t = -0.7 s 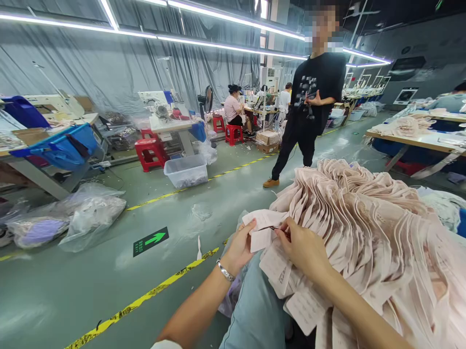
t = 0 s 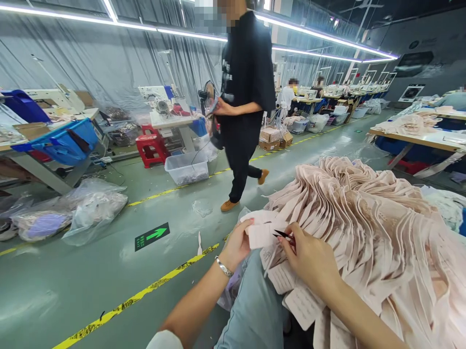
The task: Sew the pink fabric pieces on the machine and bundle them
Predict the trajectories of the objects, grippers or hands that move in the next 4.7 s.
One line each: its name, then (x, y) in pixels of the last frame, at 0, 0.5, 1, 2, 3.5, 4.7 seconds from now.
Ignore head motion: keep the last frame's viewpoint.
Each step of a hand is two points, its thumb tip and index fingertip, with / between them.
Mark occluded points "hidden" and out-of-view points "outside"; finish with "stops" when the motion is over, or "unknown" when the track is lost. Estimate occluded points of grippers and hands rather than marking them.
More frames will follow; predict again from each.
black thread snips: (285, 236) (284, 227) (290, 234) (285, 240) (288, 242) (289, 249)
left hand: (257, 219)/(258, 218) (263, 217)/(263, 215) (261, 227)/(259, 227) (251, 224)/(260, 222) (272, 260)/(267, 239) (268, 246)/(270, 254)
right hand: (284, 236)/(288, 236) (285, 226)/(288, 229) (288, 235)/(293, 236) (284, 240)/(290, 241) (286, 241)/(291, 243) (287, 248)/(293, 250)

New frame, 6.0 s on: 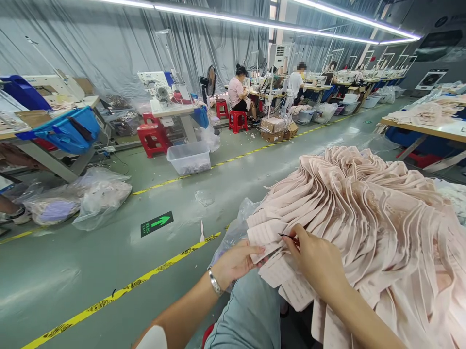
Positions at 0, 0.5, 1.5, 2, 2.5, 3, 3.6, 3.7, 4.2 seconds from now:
black thread snips: (290, 238) (291, 238) (292, 244) (298, 249) (290, 244) (298, 251) (298, 254) (299, 262) (302, 266)
left hand: (268, 248)/(269, 240) (260, 223)/(267, 216) (267, 223)/(269, 219) (266, 231)/(269, 227) (273, 243)/(278, 239) (268, 231)/(275, 225) (273, 257)/(273, 243) (265, 241)/(269, 235) (271, 245)/(277, 239)
right hand: (288, 235)/(295, 239) (288, 236)/(296, 240) (291, 241)/(297, 244) (295, 247)/(300, 248) (293, 241)/(298, 247) (296, 251)/(303, 252) (296, 252)/(303, 254) (297, 260)/(303, 260) (298, 259)/(304, 265)

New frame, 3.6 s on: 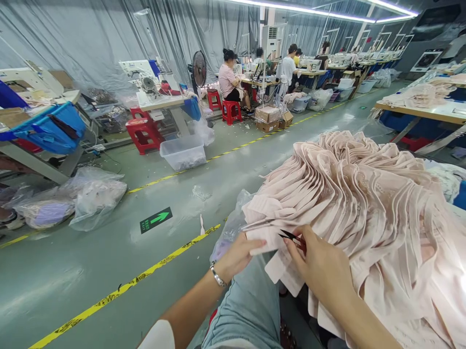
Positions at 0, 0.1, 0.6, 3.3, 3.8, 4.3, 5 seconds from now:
black thread snips: (292, 238) (293, 245) (296, 249) hidden hidden (231, 306) outside
clear plastic bag with lilac fabric: (229, 233) (229, 233) (229, 233) (245, 226) (221, 226) (185, 238) (202, 262)
left hand: (268, 243)/(269, 230) (260, 228)/(264, 222) (266, 231)/(271, 226) (237, 240)/(236, 239) (225, 270)/(229, 250) (183, 254)/(185, 230) (166, 281)/(159, 268)
right hand: (290, 236)/(297, 237) (291, 243)/(297, 243) (291, 242)/(298, 248) unknown

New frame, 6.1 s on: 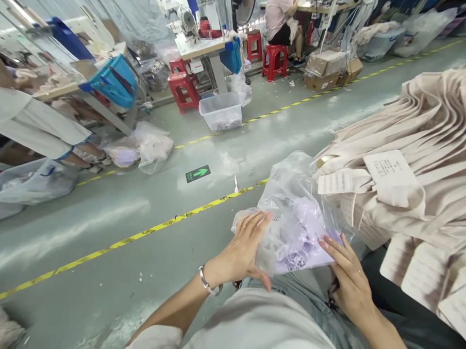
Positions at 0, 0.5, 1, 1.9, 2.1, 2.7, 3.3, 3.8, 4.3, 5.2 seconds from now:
black thread snips: (334, 285) (392, 312) (385, 320) (330, 322) (326, 326) (328, 326) outside outside outside outside
clear plastic bag with lilac fabric: (293, 221) (309, 236) (312, 235) (305, 240) (301, 235) (302, 230) (303, 239) (305, 240) (303, 241) (308, 243)
left hand: (278, 284)/(269, 214) (318, 294)/(324, 265) (316, 273)/(325, 266) (274, 254)/(273, 235) (276, 281)/(269, 250) (269, 259)/(265, 251) (284, 285)/(276, 260) (283, 286)/(270, 269) (283, 306)/(281, 275) (289, 302)/(274, 310)
right hand: (334, 266)/(318, 260) (361, 287)/(357, 274) (361, 292)/(356, 284) (323, 290)/(314, 289) (321, 293)/(312, 297) (321, 286)/(314, 296) (336, 307)/(323, 311) (342, 314)/(332, 322) unknown

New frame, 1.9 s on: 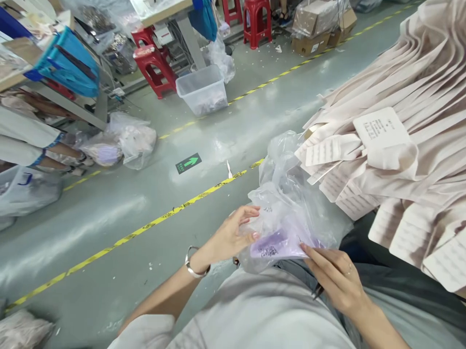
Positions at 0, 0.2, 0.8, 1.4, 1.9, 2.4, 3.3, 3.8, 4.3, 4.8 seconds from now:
black thread snips: (318, 290) (314, 294) (316, 294) (335, 318) (342, 324) (339, 329) (333, 339) (331, 332) (329, 325) (330, 322)
clear plastic bag with lilac fabric: (288, 218) (285, 214) (285, 208) (287, 217) (289, 218) (288, 219) (295, 220) stops
left hand: (262, 235)/(261, 216) (266, 259)/(259, 231) (256, 241)/(252, 233) (271, 264)/(264, 240) (271, 265)/(257, 249) (272, 282)/(271, 253) (280, 276)/(265, 285) (283, 275)/(281, 283) (278, 269)/(269, 284) (277, 261)/(273, 272)
right hand: (312, 261)/(303, 262) (309, 265)/(301, 270) (310, 258)/(303, 268) (325, 275)/(312, 280) (330, 279)/(321, 288) unknown

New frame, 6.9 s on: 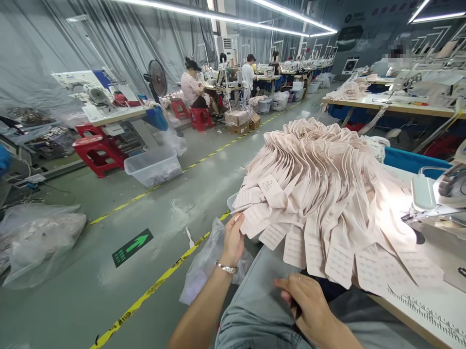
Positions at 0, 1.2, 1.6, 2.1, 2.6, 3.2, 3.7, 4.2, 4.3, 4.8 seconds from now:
black thread snips: (293, 306) (298, 251) (287, 221) (306, 235) (287, 228) (303, 235) (300, 231) (306, 240) (305, 243) (294, 230)
left hand: (244, 212)/(246, 211) (263, 215)/(263, 207) (260, 215)/(261, 203) (271, 233)/(271, 225) (263, 224)/(275, 220) (263, 220)/(264, 217) (285, 236)/(284, 228) (292, 250)/(295, 242) (286, 241)/(293, 238) (293, 250)/(294, 238)
right hand: (289, 287)/(276, 286) (299, 253)/(293, 246) (288, 221)/(289, 223) (301, 232)/(303, 233) (289, 224)/(291, 230) (300, 231)/(302, 233) (296, 231)/(298, 228) (312, 242)/(299, 231) (309, 243)/(292, 229) (306, 234)/(293, 228)

